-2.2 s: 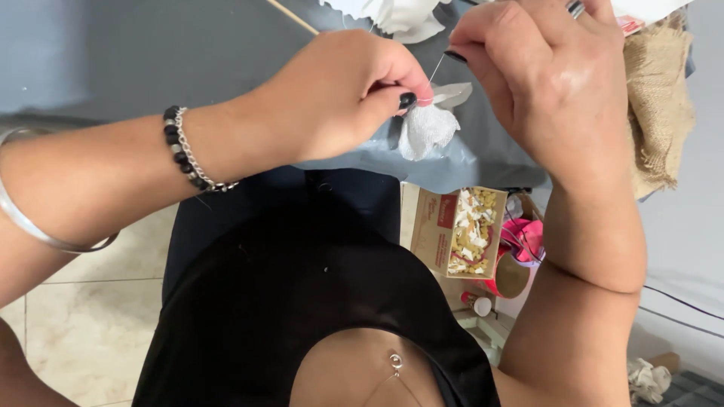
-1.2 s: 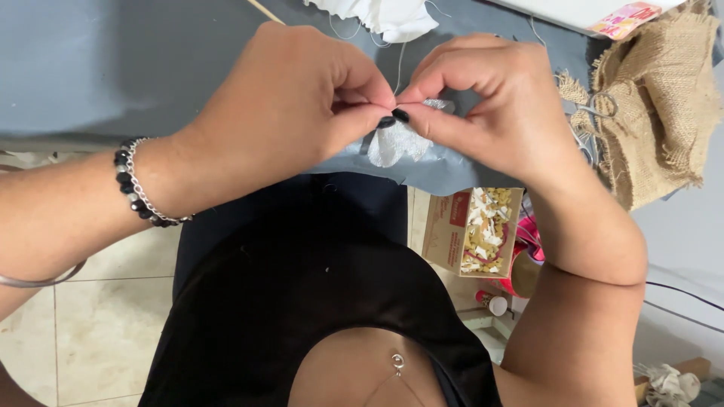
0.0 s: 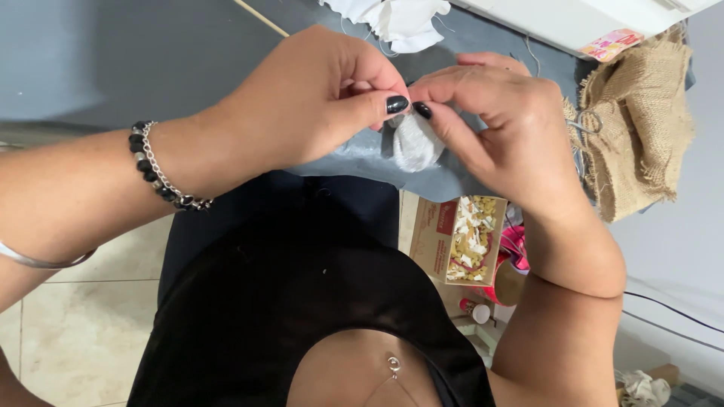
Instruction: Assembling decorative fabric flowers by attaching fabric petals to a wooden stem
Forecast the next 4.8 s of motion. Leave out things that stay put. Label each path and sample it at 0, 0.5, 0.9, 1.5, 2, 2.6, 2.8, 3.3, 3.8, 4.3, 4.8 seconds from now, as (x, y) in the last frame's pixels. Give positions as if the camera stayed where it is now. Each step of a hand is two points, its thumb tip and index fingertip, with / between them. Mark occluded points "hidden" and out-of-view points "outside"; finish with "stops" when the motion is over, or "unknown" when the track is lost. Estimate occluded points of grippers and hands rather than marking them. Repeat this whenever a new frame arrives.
white fabric flower on a wooden stem: (414, 138) (410, 138) (420, 130) (423, 138) (427, 108) (427, 119) (432, 118) (431, 118) (419, 134) (376, 126) (368, 117)
left hand: (390, 102)/(399, 119) (396, 105)/(401, 118) (390, 118)/(382, 134) (337, 135)/(341, 172) (331, 142)/(317, 168) (364, 116)/(364, 140) (369, 112)/(377, 135) (365, 104)/(370, 127) (376, 73)/(389, 91) (348, 92)/(343, 103) (338, 91)/(331, 93)
right hand: (425, 102)/(415, 102) (421, 110)/(419, 112) (450, 82)/(445, 89) (471, 48)/(470, 58) (463, 38)/(462, 41) (461, 52)/(455, 60) (458, 56)/(454, 61) (471, 55)/(462, 63) (441, 92)/(433, 102) (435, 103)/(416, 128) (427, 98)/(419, 114)

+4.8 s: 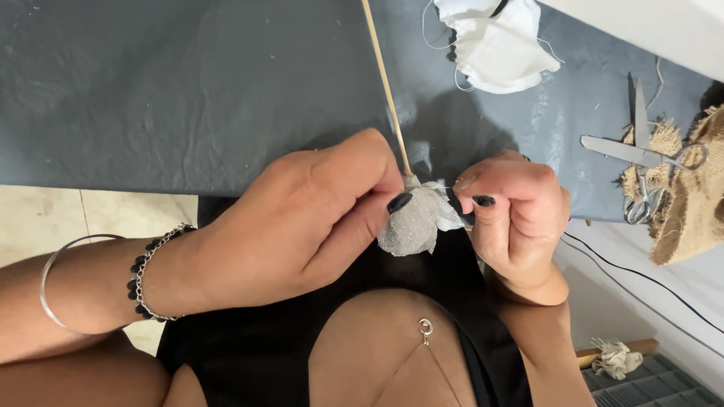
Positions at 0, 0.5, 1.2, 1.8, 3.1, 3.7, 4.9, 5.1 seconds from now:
white fabric flower on a wooden stem: (415, 215) (422, 210) (464, 264) (648, 149) (641, 150) (576, 238) (516, 191) (518, 172)
left hand: (385, 198)/(377, 208) (388, 192)/(436, 152) (453, 215)/(451, 218) (572, 104)/(545, 129) (508, 115)/(512, 147) (499, 207)/(473, 232) (417, 166)/(394, 187) (404, 151)/(398, 177)
right hand: (489, 193)/(475, 190) (502, 189)/(491, 183) (544, 223)/(547, 198) (543, 182)/(545, 178) (545, 185)/(553, 181) (625, 158)/(614, 155) (465, 236)/(466, 247) (492, 210)/(486, 230)

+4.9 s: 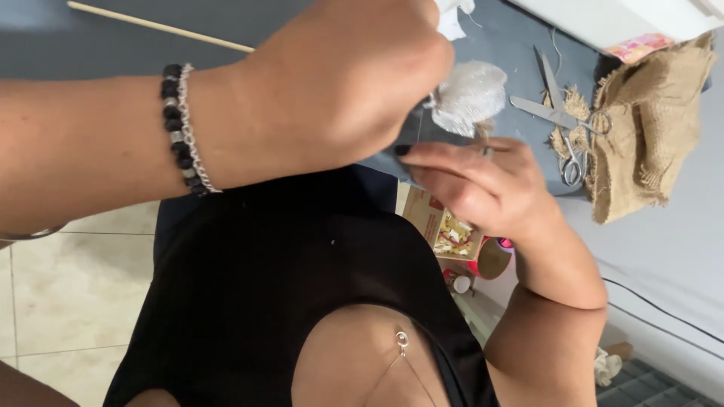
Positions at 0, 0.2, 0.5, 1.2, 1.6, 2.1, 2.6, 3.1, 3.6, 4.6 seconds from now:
white fabric flower on a wooden stem: (466, 96) (465, 78) (458, 91) (393, 139) (389, 167) (410, 150) (391, 134) (379, 152) (374, 147) (367, 148)
left hand: (382, 86)/(364, 99) (370, 72)/(366, 87) (405, 99)/(374, 105) (315, 115)/(323, 141) (358, 101)/(358, 99) (377, 130)/(394, 145) (360, 116)/(370, 132) (352, 115)/(356, 130) (341, 106)/(345, 129) (324, 120)/(337, 129)
right hand: (431, 158)/(433, 168) (451, 134)/(448, 149) (442, 153)/(434, 162) (413, 133)/(413, 157) (418, 140)/(410, 154) (422, 91)/(417, 105) (411, 105)/(409, 103) (376, 120)/(383, 116) (372, 117)/(365, 107) (377, 101)/(385, 115)

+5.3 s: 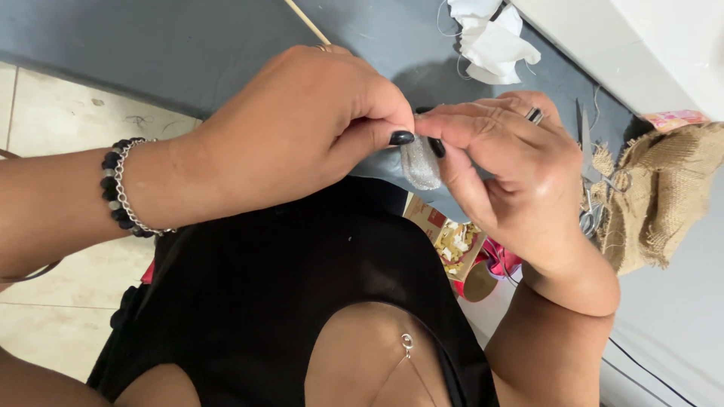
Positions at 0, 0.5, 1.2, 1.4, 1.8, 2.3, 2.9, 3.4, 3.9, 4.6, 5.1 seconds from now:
white fabric flower on a wooden stem: (420, 159) (408, 166) (420, 148) (422, 152) (408, 158) (369, 167) (374, 180) (380, 156) (356, 132) (340, 120) (334, 118)
left hand: (394, 126)/(388, 146) (390, 122)/(387, 144) (364, 144)/(366, 156) (352, 152)/(360, 160) (334, 132)/(339, 147) (352, 99)/(370, 124) (368, 145)/(361, 112) (328, 121)/(362, 111) (320, 119)/(318, 111) (286, 67)/(321, 64) (277, 50)/(304, 60)
right hand: (444, 131)/(420, 131) (415, 144)/(421, 140) (446, 103)/(453, 116) (452, 93)/(463, 110) (458, 118)/(465, 110) (412, 121)/(415, 113) (416, 121)/(417, 114) (425, 97)/(424, 89) (399, 83)/(396, 77) (413, 94)/(399, 65) (376, 76)/(360, 72)

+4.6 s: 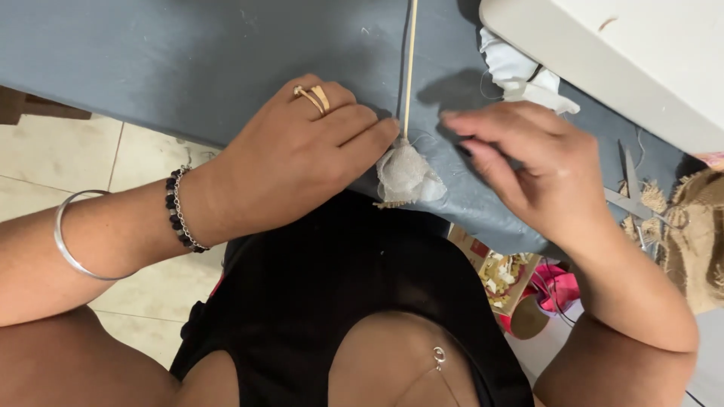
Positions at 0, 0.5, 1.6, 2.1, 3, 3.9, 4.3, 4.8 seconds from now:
white fabric flower on a wooden stem: (404, 167) (397, 170) (387, 159) (374, 158) (392, 158) (386, 159) stops
left hand: (362, 127)/(390, 124) (359, 118)/(378, 124) (336, 106)/(359, 121) (385, 110)/(379, 138) (396, 122)/(403, 130) (392, 121)/(383, 127) (382, 126)/(392, 129) (379, 114)/(399, 119)
right hand: (465, 144)/(453, 122) (433, 131)/(420, 128) (432, 129)/(411, 127) (422, 136)/(388, 136) (453, 78)/(457, 66) (418, 127)/(427, 126) (400, 138)/(424, 134) (425, 108)/(427, 105)

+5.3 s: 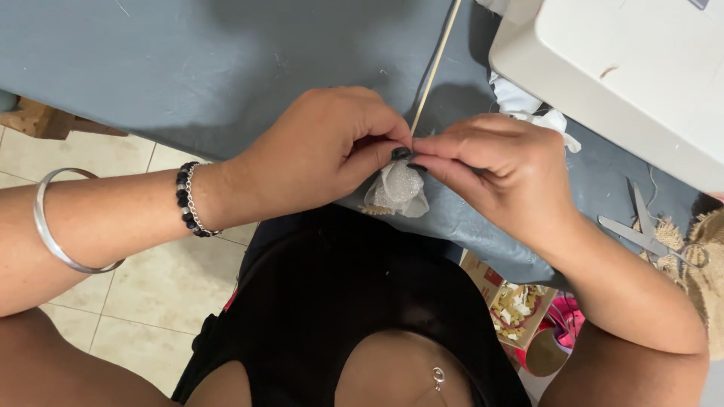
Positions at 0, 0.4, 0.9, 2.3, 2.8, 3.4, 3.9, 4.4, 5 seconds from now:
white fabric flower on a wooden stem: (398, 183) (393, 184) (401, 184) (307, 138) (359, 163) (461, 200) (540, 152) (512, 137) (508, 147)
metal scissors: (648, 242) (648, 242) (648, 242) (648, 242) (640, 241) (676, 246) (563, 321) (489, 294) (489, 287)
left hand: (392, 146)/(406, 156) (402, 150)/(401, 154) (315, 129)/(363, 144) unknown
right hand: (416, 163)/(415, 148) (437, 146)/(432, 151) (468, 159)/(447, 169) (674, 299)/(684, 253) (642, 298)/(671, 244) (689, 294)/(709, 263) (529, 355)/(542, 321) (542, 366)/(456, 328) (554, 332)/(470, 328)

